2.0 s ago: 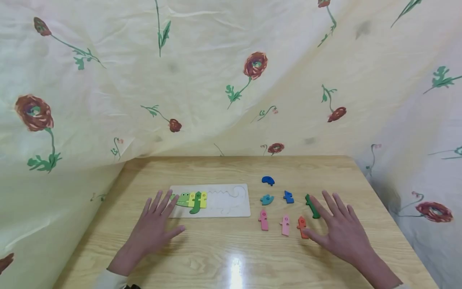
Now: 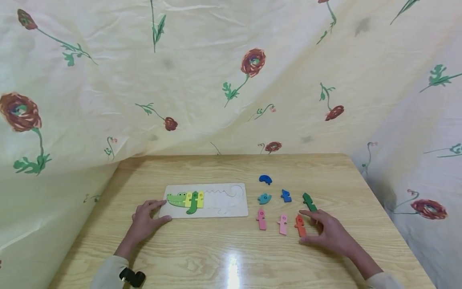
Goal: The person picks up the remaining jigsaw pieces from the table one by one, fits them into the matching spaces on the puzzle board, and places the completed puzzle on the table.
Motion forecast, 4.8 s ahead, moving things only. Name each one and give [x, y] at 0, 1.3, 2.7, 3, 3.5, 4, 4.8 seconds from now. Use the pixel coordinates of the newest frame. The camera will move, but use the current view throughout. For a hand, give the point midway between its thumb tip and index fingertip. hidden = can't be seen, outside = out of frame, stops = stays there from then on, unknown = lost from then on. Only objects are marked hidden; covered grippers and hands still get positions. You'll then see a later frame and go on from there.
orange puzzle piece: [300, 226] [302, 227] [273, 194] [260, 188] [240, 183] [226, 184] [210, 191]
right hand: [306, 225] [306, 227] [280, 195] [266, 190] [246, 184] [233, 185] [217, 191]

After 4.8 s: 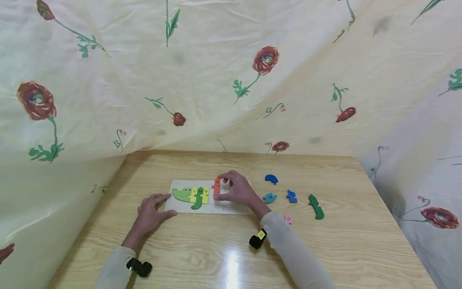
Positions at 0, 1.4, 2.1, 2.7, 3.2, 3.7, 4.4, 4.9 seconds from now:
orange puzzle piece: [217, 188] [211, 194] stops
right hand: [223, 188] [218, 194] [217, 195] [218, 196] [218, 196] [218, 194] [244, 189] [275, 195]

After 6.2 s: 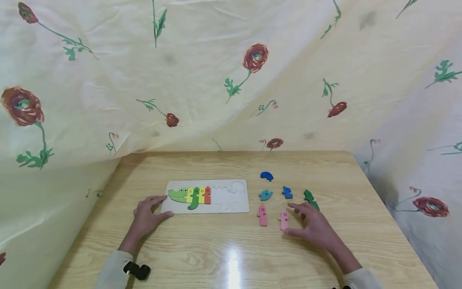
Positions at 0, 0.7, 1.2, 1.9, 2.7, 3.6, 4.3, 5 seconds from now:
light pink puzzle piece: [284, 220] [284, 220] [284, 220] [285, 220] [282, 212] [258, 197] [236, 190] [221, 191]
right hand: [293, 218] [290, 219] [290, 221] [291, 222] [288, 213] [264, 199] [242, 191] [227, 191]

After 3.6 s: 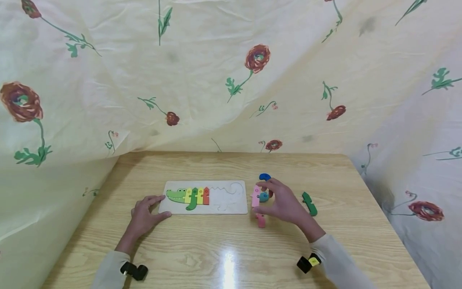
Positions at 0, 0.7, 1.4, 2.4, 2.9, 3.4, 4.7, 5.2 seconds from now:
light pink puzzle piece: [256, 196] [235, 189] [219, 189] [212, 192] stops
right hand: [262, 198] [241, 189] [225, 190] [219, 192] [218, 193] [218, 194] [218, 196] [222, 192]

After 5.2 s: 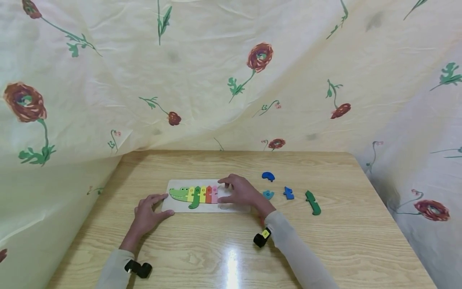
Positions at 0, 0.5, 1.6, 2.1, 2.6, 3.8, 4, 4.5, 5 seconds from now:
dark pink puzzle piece: [263, 221] [263, 221] [263, 221] [263, 221] [263, 221] [264, 216] [264, 216] [264, 214] [263, 211]
right hand: [225, 192] [245, 189] [273, 208] [274, 212] [272, 214] [271, 217] [271, 217] [271, 216] [270, 211]

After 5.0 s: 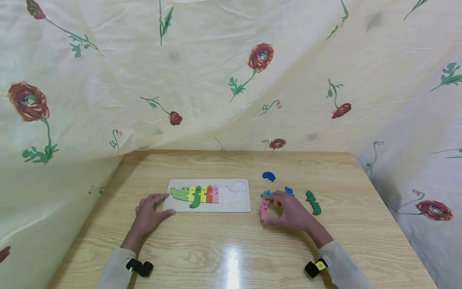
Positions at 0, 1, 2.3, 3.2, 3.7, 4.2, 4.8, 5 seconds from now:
dark pink puzzle piece: [263, 210] [252, 198] [226, 190] [222, 192] stops
right hand: [270, 211] [259, 199] [232, 191] [228, 192] stops

